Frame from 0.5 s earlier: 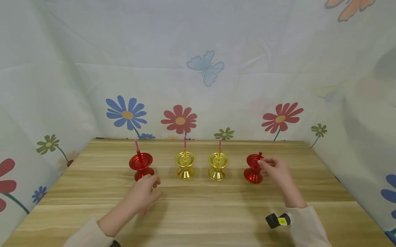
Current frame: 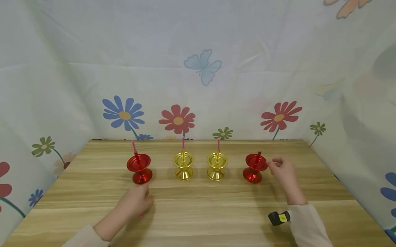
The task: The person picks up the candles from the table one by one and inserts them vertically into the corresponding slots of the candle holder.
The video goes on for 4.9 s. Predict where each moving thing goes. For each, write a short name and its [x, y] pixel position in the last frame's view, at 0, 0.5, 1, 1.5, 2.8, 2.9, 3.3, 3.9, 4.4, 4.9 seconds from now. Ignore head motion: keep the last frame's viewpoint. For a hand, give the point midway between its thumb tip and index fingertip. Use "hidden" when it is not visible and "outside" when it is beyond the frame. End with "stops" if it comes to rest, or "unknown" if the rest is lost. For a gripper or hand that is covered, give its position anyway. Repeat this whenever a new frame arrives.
thin pink candle: [145, 207] [146, 204] [147, 203] hidden [209, 183] [213, 182] [226, 171] [240, 155] [248, 145] [257, 145]
left hand: [146, 198] [142, 201] [142, 203] [148, 200] [206, 185] [211, 183] [224, 173] [238, 157] [246, 146] [253, 144]

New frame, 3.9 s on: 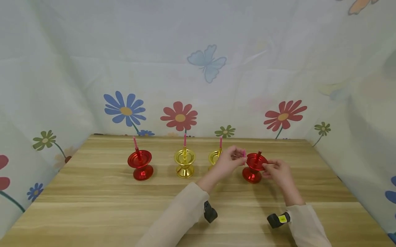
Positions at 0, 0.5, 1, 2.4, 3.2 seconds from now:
thin pink candle: [243, 154] [251, 144] [260, 144] stops
left hand: [240, 156] [249, 145] [256, 143] [259, 147] [257, 148]

